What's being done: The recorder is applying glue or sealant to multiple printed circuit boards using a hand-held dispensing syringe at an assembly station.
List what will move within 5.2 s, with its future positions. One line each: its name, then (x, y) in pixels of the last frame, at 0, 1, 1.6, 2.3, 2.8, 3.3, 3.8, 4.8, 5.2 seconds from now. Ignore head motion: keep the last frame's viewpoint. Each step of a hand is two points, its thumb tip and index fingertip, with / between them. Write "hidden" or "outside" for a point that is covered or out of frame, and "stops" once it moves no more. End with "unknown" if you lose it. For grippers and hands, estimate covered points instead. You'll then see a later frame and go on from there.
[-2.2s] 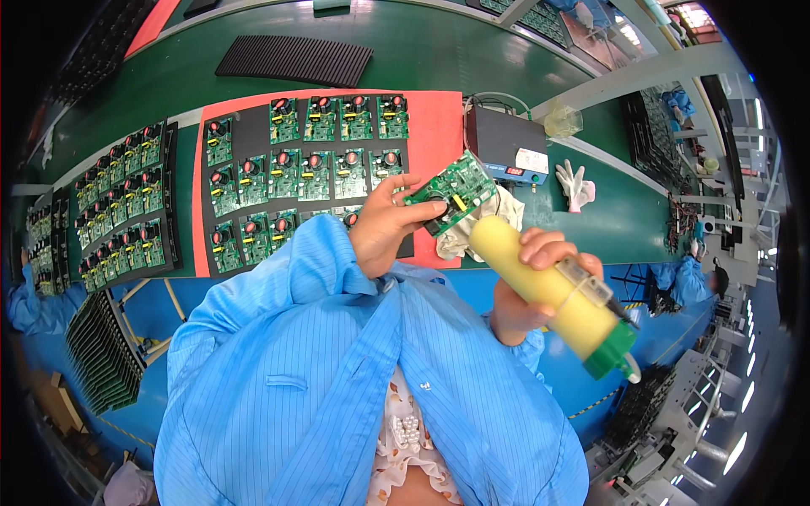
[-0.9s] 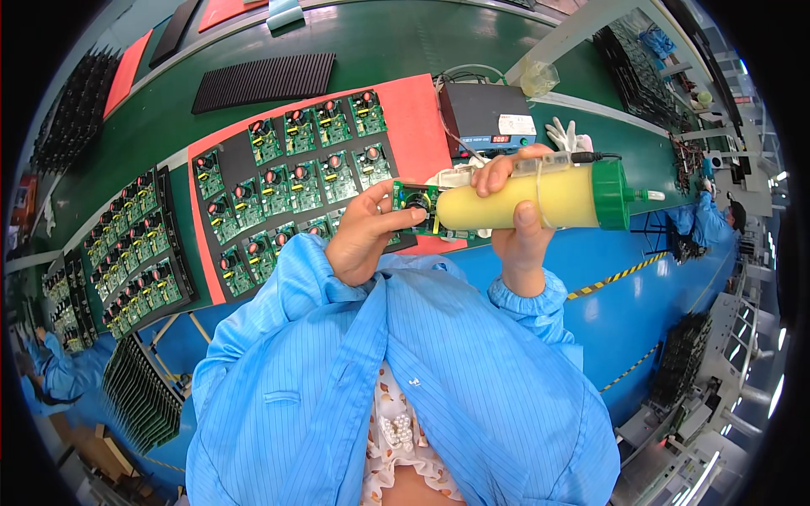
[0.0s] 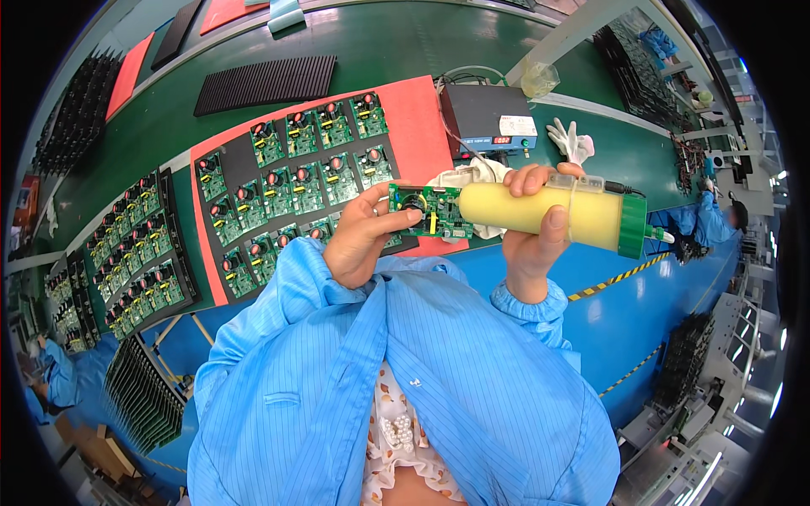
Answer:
yellow glue syringe with green cap: (552, 215) (547, 215) (558, 217) (556, 209) (532, 210) (504, 187) (520, 194) (500, 215) (499, 221)
green circuit board: hidden (425, 203) (421, 201) (224, 156) (232, 161) stops
green circuit board: (211, 177) (211, 177) (211, 177) (211, 177) (211, 177) (204, 179) (179, 146) (404, 177) (402, 180)
right hand: (558, 213)/(564, 162) (545, 211)/(551, 167) (561, 211)/(569, 173) (575, 200)/(567, 161) (546, 198)/(545, 166) (515, 166)/(513, 140) (535, 182)/(530, 140) (493, 230)/(508, 157) (497, 237)/(508, 165)

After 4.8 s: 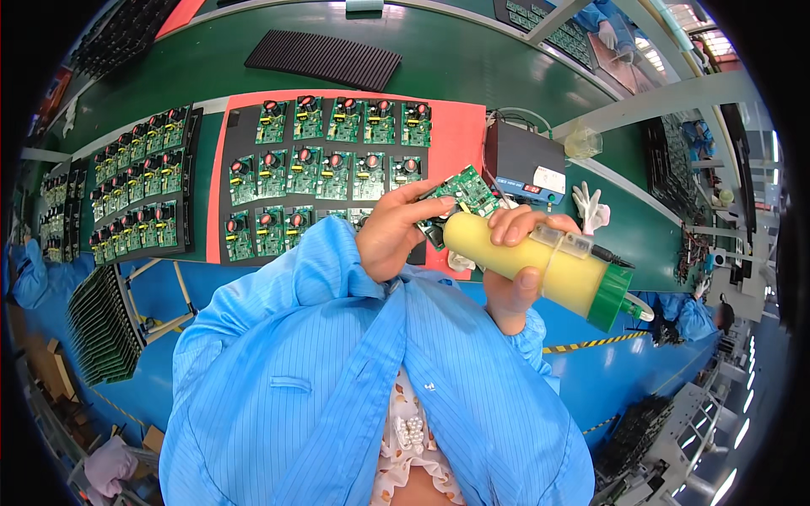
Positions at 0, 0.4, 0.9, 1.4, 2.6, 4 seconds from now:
yellow glue syringe with green cap: (537, 266) (535, 270) (531, 290) (535, 299) (558, 282) (572, 269)
green circuit board: (458, 202) (457, 204) (450, 202) (449, 201) (460, 232) (457, 235)
left hand: (446, 204)/(450, 185) (450, 204)/(454, 188) (451, 208)/(441, 186) (449, 205)/(438, 183) (452, 237)/(447, 192) (440, 236)/(440, 195)
right hand: (528, 277)/(557, 216) (530, 285)/(556, 223) (506, 300)/(555, 244) (511, 314)/(562, 258) (553, 297)/(584, 240) (581, 278)/(595, 225)

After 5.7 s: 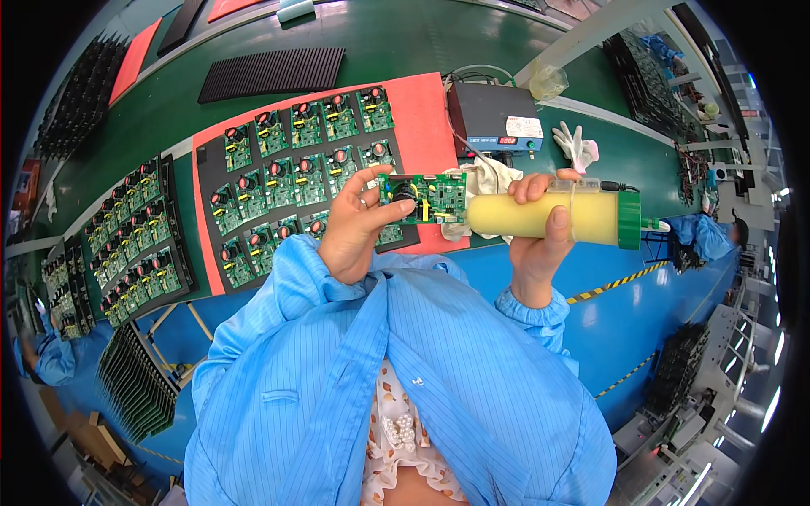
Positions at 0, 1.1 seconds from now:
green circuit board: (423, 200) (206, 174)
left hand: (406, 210)/(393, 170) (196, 157)/(196, 140)

